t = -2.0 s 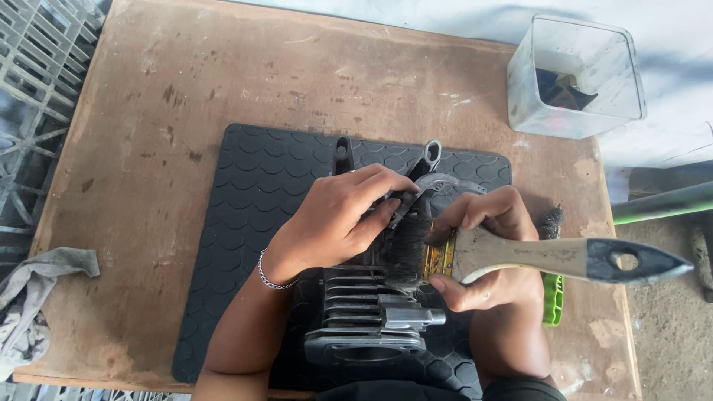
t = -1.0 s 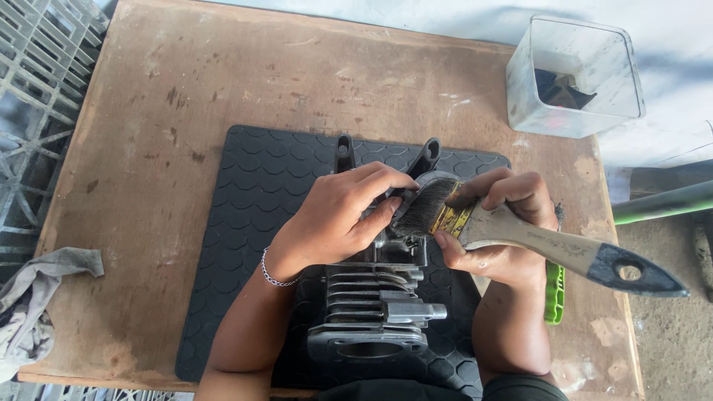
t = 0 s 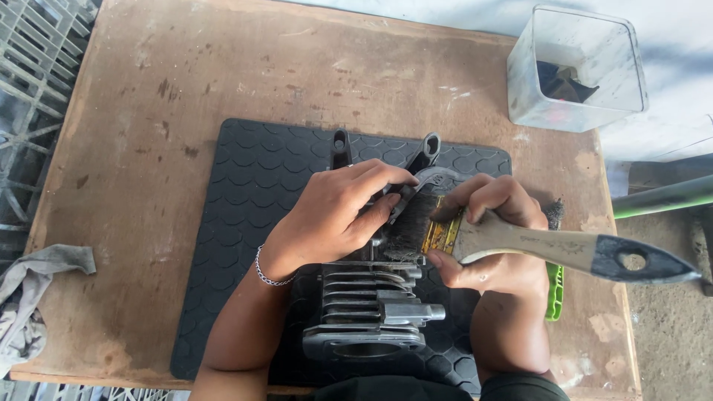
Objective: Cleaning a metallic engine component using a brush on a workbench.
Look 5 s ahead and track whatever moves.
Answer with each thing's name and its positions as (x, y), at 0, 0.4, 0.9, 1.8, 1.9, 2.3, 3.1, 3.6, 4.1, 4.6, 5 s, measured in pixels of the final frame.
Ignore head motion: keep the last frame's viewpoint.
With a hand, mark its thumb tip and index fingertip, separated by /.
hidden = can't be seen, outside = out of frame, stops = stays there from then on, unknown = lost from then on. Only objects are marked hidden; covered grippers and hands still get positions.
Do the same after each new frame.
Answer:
wooden-handled paintbrush: (518, 242) (517, 235) (525, 230) (513, 252) (513, 251) (518, 231) (571, 211) (508, 249) (508, 241) (529, 217) (551, 217)
right hand: (433, 259)/(479, 222) (433, 250)/(482, 216) (443, 239)/(495, 206) (431, 285)/(468, 241) (432, 281)/(470, 240) (440, 247)/(486, 215) (498, 212)/(556, 181) (428, 284)/(452, 243) (427, 272)/(459, 233) (441, 234)/(491, 206) (468, 222)/(522, 187)

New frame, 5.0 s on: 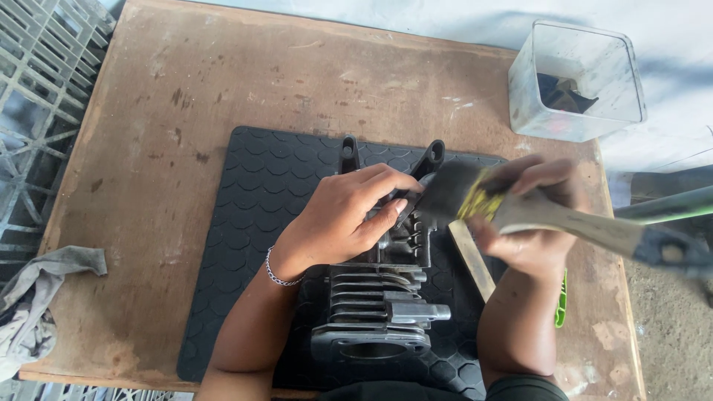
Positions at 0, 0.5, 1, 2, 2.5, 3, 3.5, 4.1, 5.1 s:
wooden-handled paintbrush: (551, 216) (510, 239) (527, 213) (521, 235) (505, 241) (517, 221) (520, 231) (530, 222) (558, 222)
left hand: (401, 205)/(415, 187) (399, 207)/(413, 188) (405, 201)/(419, 187) (402, 205)/(420, 187) (401, 210)/(414, 192) (402, 203)/(419, 186) (403, 204)/(420, 186) (400, 194)/(420, 185) (397, 197)/(414, 168)
right hand: (471, 221)/(523, 188) (445, 283)/(466, 232) (447, 239)/(485, 209) (449, 243)/(477, 220) (437, 277)/(457, 232) (442, 229)/(478, 205) (443, 260)/(469, 224) (451, 232)/(486, 209) (499, 240)/(525, 206)

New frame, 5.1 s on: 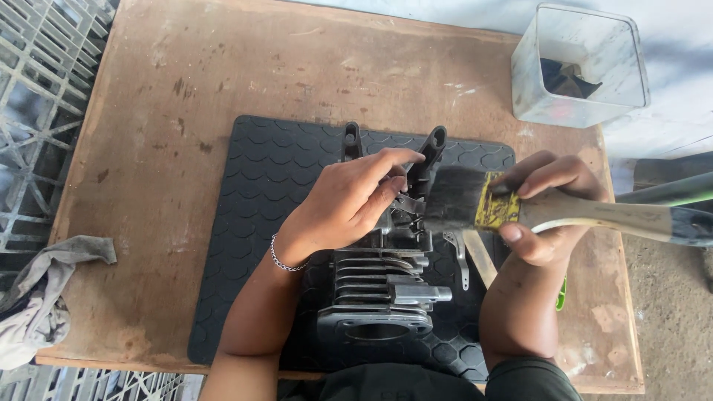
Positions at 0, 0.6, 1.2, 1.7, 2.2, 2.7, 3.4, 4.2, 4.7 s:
wooden-handled paintbrush: (563, 211) (553, 220) (525, 216) (517, 216) (532, 228) (517, 220) (517, 219) (544, 234) (555, 241)
left hand: (400, 187)/(416, 157) (397, 182)/(412, 160) (394, 184)/(411, 161) (390, 185)/(405, 162) (394, 186)/(408, 162) (392, 185)/(404, 164) (393, 186)/(409, 163) (397, 188)/(408, 165) (397, 188)/(405, 169)
right hand: (503, 229)/(529, 195) (484, 239)/(513, 205) (453, 233)/(486, 201) (445, 233)/(475, 206) (461, 241)/(490, 204) (443, 241)/(472, 207) (448, 234)/(473, 206) (471, 248)/(489, 210) (481, 257)/(493, 220)

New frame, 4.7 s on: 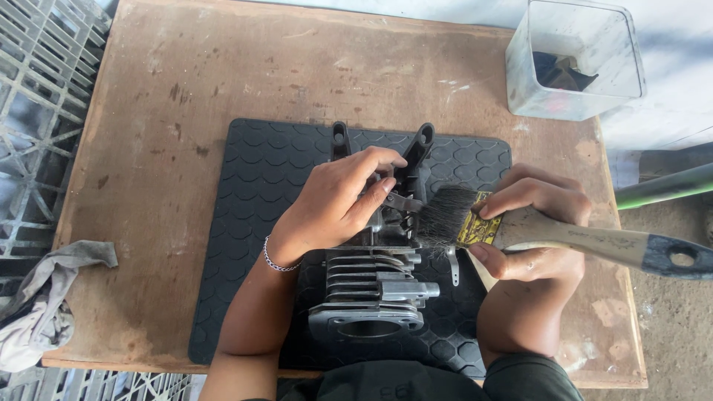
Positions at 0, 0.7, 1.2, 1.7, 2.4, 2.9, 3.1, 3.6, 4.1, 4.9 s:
wooden-handled paintbrush: (548, 232) (515, 226) (502, 213) (512, 223) (501, 225) (501, 221) (501, 220) (527, 219) (510, 235) (534, 240)
left hand: (389, 184)/(396, 164) (387, 179)/(402, 155) (382, 176)/(402, 151) (381, 172)/(400, 144) (382, 172)/(403, 145) (375, 168)/(398, 142) (376, 168)/(397, 147) (379, 168)/(398, 146) stops
right hand: (476, 251)/(486, 213) (440, 243)/(461, 225) (437, 222)/(455, 209) (442, 232)/(460, 218) (437, 233)/(453, 225) (439, 231)/(454, 223) (441, 227)/(458, 224) (440, 232)/(458, 228) (444, 249)/(465, 246) (469, 250)/(486, 255)

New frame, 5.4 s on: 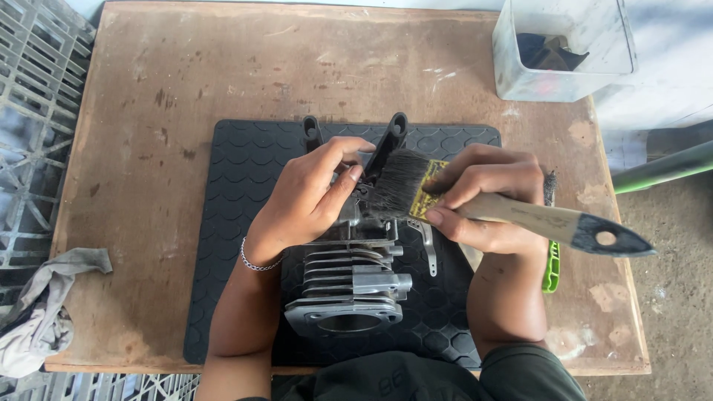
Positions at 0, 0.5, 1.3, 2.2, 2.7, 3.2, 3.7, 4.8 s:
wooden-handled paintbrush: (492, 207) (541, 222) (509, 225) (485, 212) (490, 210) (505, 212) (506, 206) (444, 176)
metal engine block: (352, 237) (352, 238) (353, 240) (357, 232) (352, 235) (367, 231) (388, 226) (376, 210)
left hand: (355, 168)/(372, 145) (361, 173)/(371, 154) (374, 217)/(372, 181) (392, 290)/(374, 260) (392, 268)/(376, 276) (360, 243)/(343, 252) (347, 215)/(324, 212) (325, 156)/(314, 154)
right hand: (426, 213)/(446, 214) (480, 242)/(495, 237) (450, 248)/(457, 237) (437, 226)/(450, 218) (434, 218)/(452, 220) (449, 216)/(467, 221) (458, 212)/(474, 214) (411, 172)/(423, 181)

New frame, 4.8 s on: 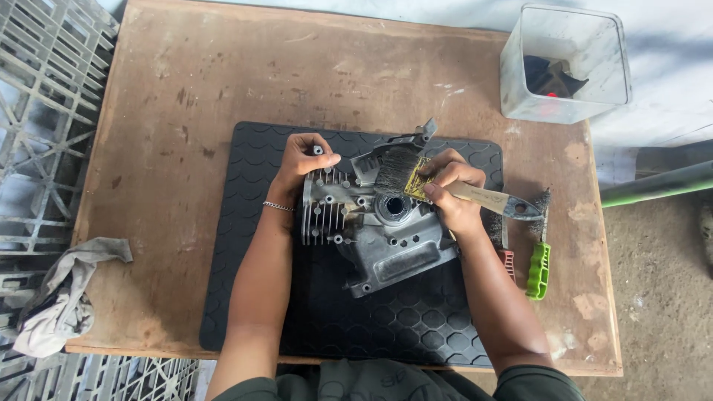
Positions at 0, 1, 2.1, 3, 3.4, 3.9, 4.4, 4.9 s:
wooden-handled paintbrush: (455, 189) (453, 206) (458, 196) (440, 206) (444, 221) (450, 211) (417, 192) (424, 205)
left hand: (338, 161)/(328, 159) (378, 209)/(357, 175) (373, 196)/(364, 172) (363, 179)/(364, 165) (361, 178)/(363, 167) (358, 179)/(363, 168) (358, 178)/(360, 163) (362, 174)/(361, 170)
right hand: (423, 184)/(434, 193) (424, 197)/(434, 208) (419, 186)/(430, 196) (408, 203)/(417, 208) (408, 216)/(425, 226) (408, 210)/(428, 222) (387, 176)/(400, 190) (395, 194)/(408, 209)

